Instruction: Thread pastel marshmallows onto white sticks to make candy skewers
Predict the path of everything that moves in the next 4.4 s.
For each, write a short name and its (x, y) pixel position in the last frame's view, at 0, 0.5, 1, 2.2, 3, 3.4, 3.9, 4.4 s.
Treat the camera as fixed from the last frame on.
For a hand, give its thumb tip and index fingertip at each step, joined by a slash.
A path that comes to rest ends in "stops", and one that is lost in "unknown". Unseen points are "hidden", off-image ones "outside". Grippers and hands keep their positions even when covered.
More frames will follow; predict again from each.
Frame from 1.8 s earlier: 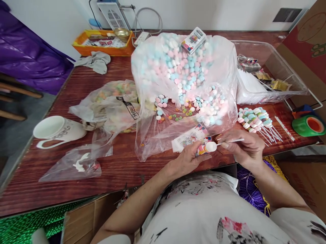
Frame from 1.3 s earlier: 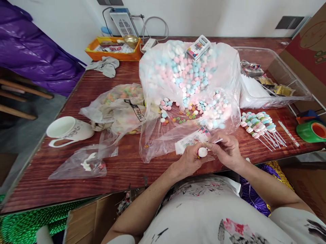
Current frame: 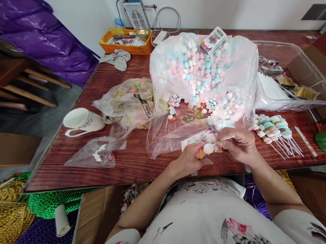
pastel marshmallow skewer: (209, 148) (206, 155) (208, 157) (205, 148) (204, 160) (200, 169) (196, 162) hidden
clear printed candy wrapper: (204, 151) (200, 154) (205, 157) (205, 154) (202, 166) (195, 173) (192, 166) hidden
left hand: (213, 164)/(207, 157) (212, 160)/(204, 158) (213, 162)/(205, 162) (203, 143)/(208, 143) (210, 153)/(208, 157) (212, 163)/(208, 169) (207, 154)/(203, 161) (210, 164)/(211, 162)
right hand: (217, 146)/(220, 147) (218, 160)/(217, 163) (214, 161)/(213, 165) (208, 144)/(206, 146) (219, 146)/(215, 144) (213, 157)/(212, 160) (215, 158)/(206, 155) (214, 160)/(213, 163)

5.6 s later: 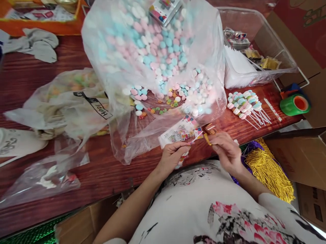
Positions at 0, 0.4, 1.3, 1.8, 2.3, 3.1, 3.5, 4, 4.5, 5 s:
pastel marshmallow skewer: (185, 153) (181, 156) (178, 169) (176, 175) (179, 164) (183, 146) (175, 164) hidden hidden hidden
clear printed candy wrapper: (181, 160) (178, 162) (173, 171) (168, 174) (174, 165) (183, 149) (168, 162) hidden hidden hidden
gold twist tie: (207, 138) (182, 144) (189, 161) hidden hidden hidden hidden hidden hidden hidden
left hand: (190, 148)/(191, 147) (188, 147)/(191, 147) (191, 167)/(188, 169) (191, 182)/(188, 180) (187, 161)/(194, 162) (186, 152)/(188, 138) (169, 168)/(177, 162) (148, 192)/(153, 185) (186, 137)/(189, 131) (182, 132)/(184, 133)
right hand: (211, 147)/(207, 147) (192, 145)/(182, 145) (194, 164)/(196, 165) (192, 175)/(192, 176) (193, 144)/(194, 148) (189, 143)/(185, 145) (179, 167)/(180, 166) (181, 164)/(177, 167) (257, 126)/(254, 124) (255, 114)/(253, 111)

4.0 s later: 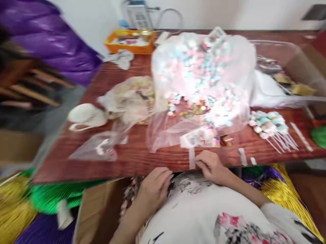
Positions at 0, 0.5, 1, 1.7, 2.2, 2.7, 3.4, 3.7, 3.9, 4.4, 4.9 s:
pastel marshmallow skewer: hidden hidden hidden (270, 132) (269, 135) (269, 138) (239, 138) (237, 138) (236, 139) (235, 144) (227, 148)
clear printed candy wrapper: hidden hidden hidden hidden hidden hidden (209, 139) (209, 140) (209, 143) (211, 145) (210, 149)
left hand: (169, 177)/(174, 173) (209, 141)/(213, 137) (207, 135)/(208, 136) (204, 139)/(207, 136) (205, 139)/(206, 140) (202, 139)/(204, 141) (206, 141)/(200, 144) (204, 145)/(201, 148) (203, 148)/(199, 149) (206, 150)/(202, 150) (205, 152)/(204, 153)
right hand: (203, 162)/(199, 164) (289, 149)/(285, 146) (288, 136)/(285, 133) (286, 125)/(283, 134) (276, 130)/(276, 139) (282, 140)/(278, 138) (268, 139)/(264, 139) (265, 136)/(261, 137) (265, 136)/(261, 138) (261, 146)/(257, 145) (254, 149)/(249, 149)

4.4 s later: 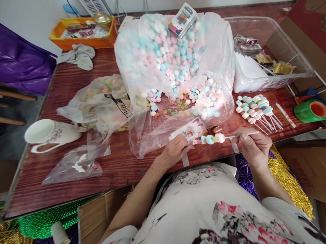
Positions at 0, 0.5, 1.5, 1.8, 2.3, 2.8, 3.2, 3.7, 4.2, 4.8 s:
pastel marshmallow skewer: (217, 138) (211, 143) (201, 146) (195, 150) (195, 148) (193, 152) (187, 144) (191, 151) (182, 168) (181, 167)
clear printed candy wrapper: (197, 142) (195, 146) (194, 149) (194, 152) (193, 152) (191, 157) (185, 150) (191, 157) (179, 173) (178, 170)
left hand: (192, 148)/(188, 149) (191, 150)/(190, 152) (203, 154)/(198, 149) (205, 158)/(200, 135) (208, 156)/(206, 152) (198, 148)/(202, 146) (190, 136)/(193, 138) (194, 142)/(194, 149) (193, 154)/(189, 162) (194, 158)/(190, 165)
right hand: (241, 136)/(237, 136) (235, 140)/(231, 141) (212, 139)/(213, 144) (202, 143)/(205, 149) (194, 147)/(195, 153) (201, 133)/(202, 138) (197, 137)/(196, 132) (196, 138)/(191, 138) (198, 149)/(196, 151) (197, 159)/(191, 157)

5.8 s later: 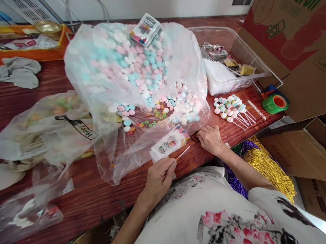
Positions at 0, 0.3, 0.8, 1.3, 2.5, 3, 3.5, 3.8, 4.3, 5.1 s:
pastel marshmallow skewer: (177, 158) (176, 155) (190, 144) (186, 146) (178, 187) (172, 154) (166, 153) (170, 159) outside hidden
clear printed candy wrapper: hidden hidden hidden hidden (171, 187) (171, 157) (167, 155) (167, 161) outside hidden
gold twist tie: hidden (200, 134) (185, 145) (184, 153) (185, 189) hidden hidden hidden hidden hidden
left hand: (175, 165)/(178, 164) (173, 165)/(176, 163) (187, 150)/(187, 159) (182, 154)/(182, 162) (176, 194)/(180, 185) (191, 180)/(189, 184) (173, 158)/(170, 135) (163, 170)/(168, 161) outside (172, 147)/(170, 150)
right hand: (200, 135)/(199, 137) (207, 133)/(205, 136) (195, 154)/(185, 151) (192, 153)/(189, 144) (186, 186)/(187, 186) (175, 148)/(179, 154) (170, 149)/(174, 154) (166, 164)/(172, 164) (161, 180)/(160, 180) (237, 119)/(236, 117)

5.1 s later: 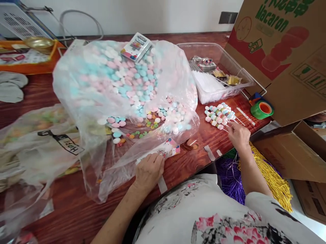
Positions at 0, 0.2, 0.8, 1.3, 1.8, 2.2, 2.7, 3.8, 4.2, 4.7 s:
pastel marshmallow skewer: hidden hidden (211, 105) (208, 104) (206, 105) (209, 104) (210, 130) (212, 135) (213, 135) (217, 138)
left hand: (164, 158)/(162, 161) (162, 157)/(164, 156) (161, 159)/(163, 159) (163, 161)/(164, 157) (162, 161)/(162, 162) (162, 162)/(164, 161) (166, 160)/(167, 157) (162, 162)/(163, 162) (157, 166)/(159, 164) (158, 164)/(159, 165)
right hand: (228, 126)/(228, 124) (224, 118)/(223, 117) (218, 98)/(216, 103) (212, 96)/(213, 100) (209, 98)/(210, 102) (213, 94)/(214, 100) (213, 122)/(215, 129) (218, 133)/(217, 134) (216, 131)/(216, 136) (229, 134)/(228, 136)

